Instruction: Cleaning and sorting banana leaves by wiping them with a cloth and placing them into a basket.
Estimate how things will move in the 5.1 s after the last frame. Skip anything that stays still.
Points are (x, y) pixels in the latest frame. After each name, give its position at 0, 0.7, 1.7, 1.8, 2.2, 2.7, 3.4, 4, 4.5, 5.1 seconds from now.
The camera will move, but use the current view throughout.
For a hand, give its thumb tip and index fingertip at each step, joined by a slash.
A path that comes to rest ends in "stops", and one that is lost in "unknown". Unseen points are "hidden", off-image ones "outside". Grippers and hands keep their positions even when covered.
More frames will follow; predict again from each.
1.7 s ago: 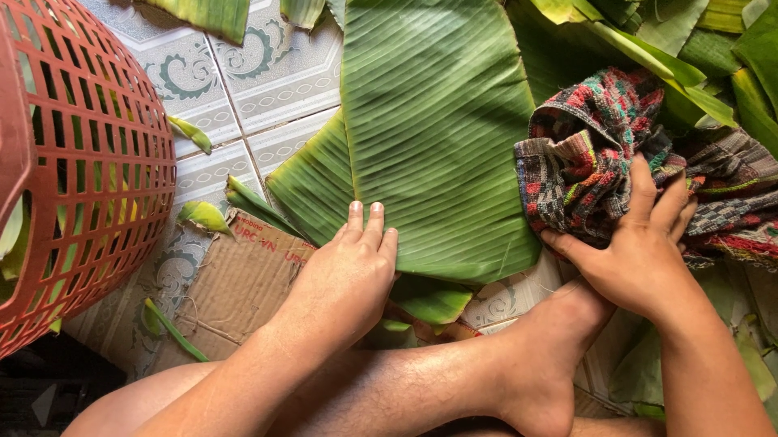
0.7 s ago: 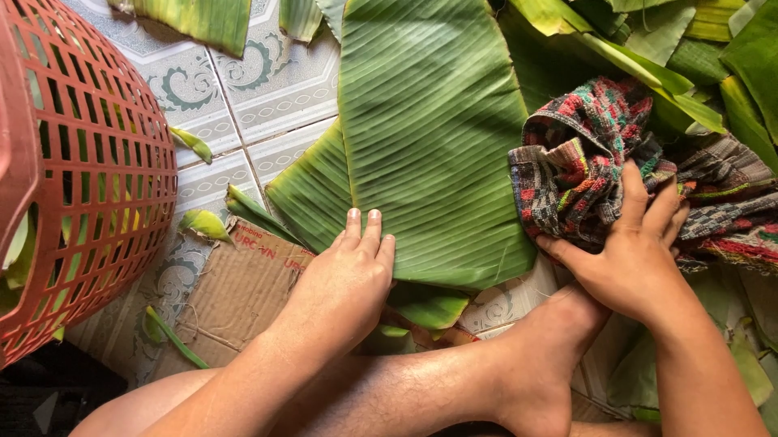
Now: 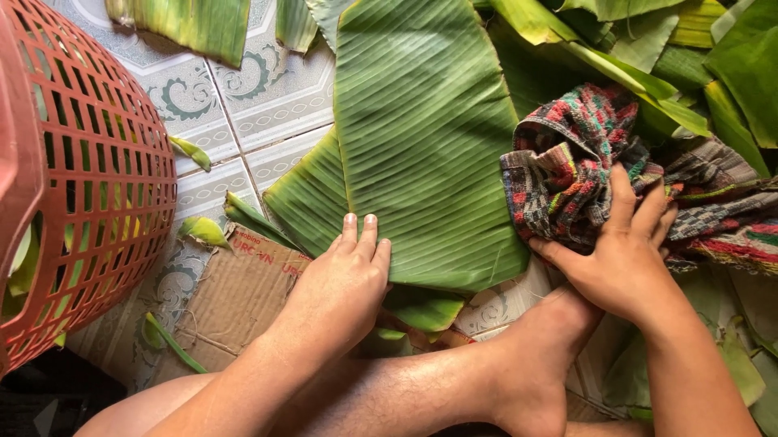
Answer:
multicolored checkered cloth: (599, 172) (654, 141) (659, 172) (674, 181) (673, 201) (673, 205) (686, 208) stops
tapered green banana leaf: (423, 143) (423, 143) (450, 165) (464, 149) hidden hidden hidden hidden hidden hidden
square green banana leaf: (309, 197) (309, 197) (309, 197) (309, 197) (309, 197) (309, 197) (309, 197) (309, 197) (309, 197) (437, 168)
left hand: (372, 279)/(373, 243) (381, 283)/(381, 248) (360, 287)/(388, 264) (348, 279)/(395, 254) outside/(753, 263) outside/(708, 277) outside/(695, 284) outside/(686, 289) (464, 334)/(457, 268) (329, 225)/(334, 194)
right hand: (536, 250)/(627, 167) (630, 146)/(696, 88) (622, 206)/(633, 140) (630, 214)/(665, 153) (615, 224)/(674, 181) (618, 225)/(677, 181) (627, 224)/(687, 181) stops

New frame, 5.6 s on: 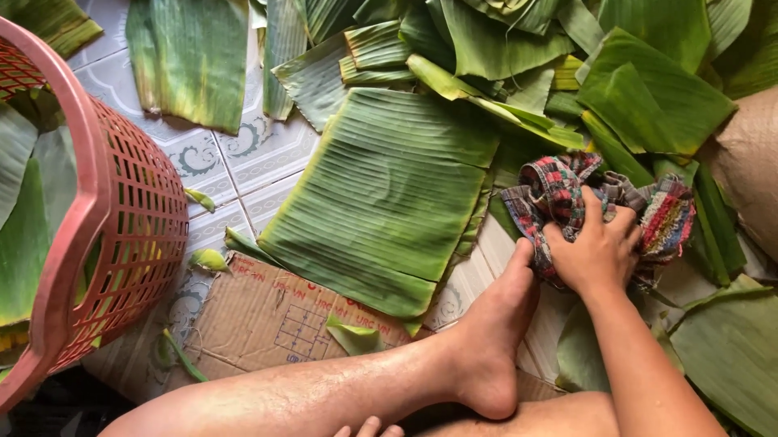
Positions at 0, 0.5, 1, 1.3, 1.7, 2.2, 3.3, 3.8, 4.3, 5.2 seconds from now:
multicolored checkered cloth: (591, 211) (589, 210) (591, 210) (591, 207) (593, 207) (599, 208) (592, 204) (665, 211) (598, 202) (595, 200)
square green banana leaf: (387, 197) (387, 197) (387, 197) (387, 197) (387, 197) (387, 197) (396, 205) (453, 202) (427, 186) (424, 187)
left hand: (512, 244)/(554, 267) (514, 237)/(558, 257) (521, 245)/(559, 257) (515, 234)/(557, 259) (514, 232)/(557, 259) (329, 294)/(348, 257) (305, 285)/(318, 262) (276, 246)/(288, 246) (338, 272)/(329, 276) (346, 269)/(327, 296)
right hand: (548, 229)/(586, 191) (548, 227)/(585, 189) (550, 228)/(587, 190) (549, 226)/(585, 187) (550, 225)/(588, 187) (555, 225)/(593, 186) (555, 223)/(590, 188) (576, 224)/(616, 208) (561, 222)/(601, 193) (561, 222)/(600, 194)

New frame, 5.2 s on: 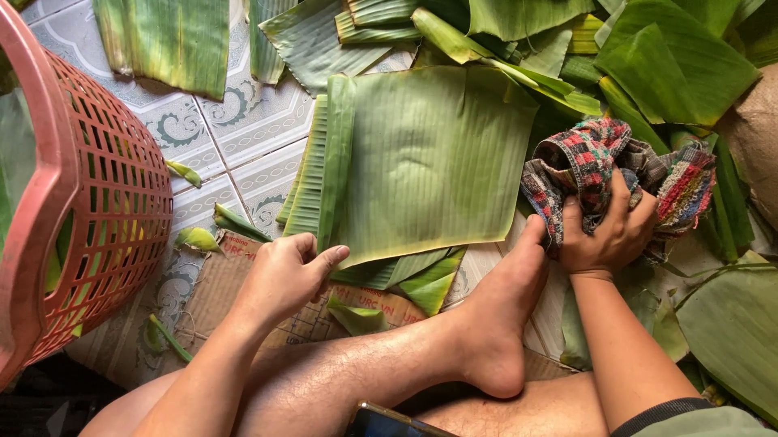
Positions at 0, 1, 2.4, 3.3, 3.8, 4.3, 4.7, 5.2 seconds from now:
left hand: (341, 252)/(322, 281) (329, 260)/(313, 288) (329, 242)/(316, 285) (330, 263)/(316, 291) (338, 266)/(313, 294) (327, 269)/(313, 288) (333, 272)/(318, 296) (327, 276)/(322, 293)

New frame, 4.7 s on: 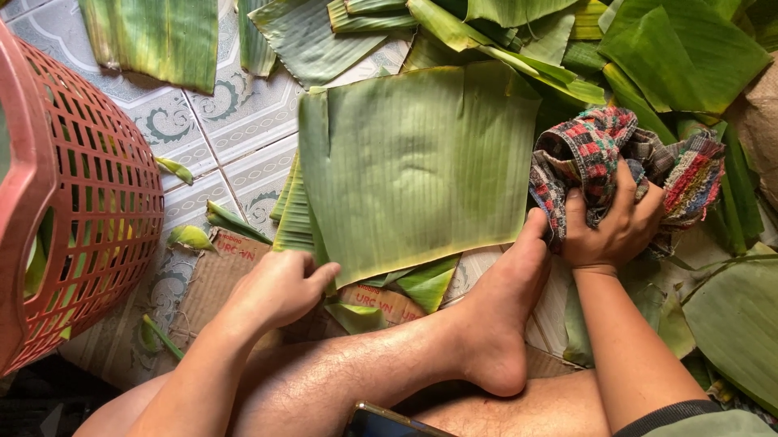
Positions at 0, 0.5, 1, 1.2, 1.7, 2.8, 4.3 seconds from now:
multicolored checkered cloth: (616, 166) (618, 165) (616, 168) (615, 169) (348, 244) (633, 182) (685, 200)
square green banana leaf: (416, 168) (431, 167) (415, 157) (412, 161) (428, 166) (355, 142) (242, 197)
left hand: (329, 272)/(314, 297) (322, 276)/(318, 293) (321, 244)/(307, 275) (311, 244)/(309, 270) (327, 271)/(314, 272) (329, 288)/(347, 248) outside
right hand: (573, 192)/(620, 160) (573, 193)/(619, 160) (572, 194)/(618, 160) (573, 191)/(619, 160) (378, 256)/(364, 208) (594, 209)/(623, 148) (656, 244)/(704, 198)

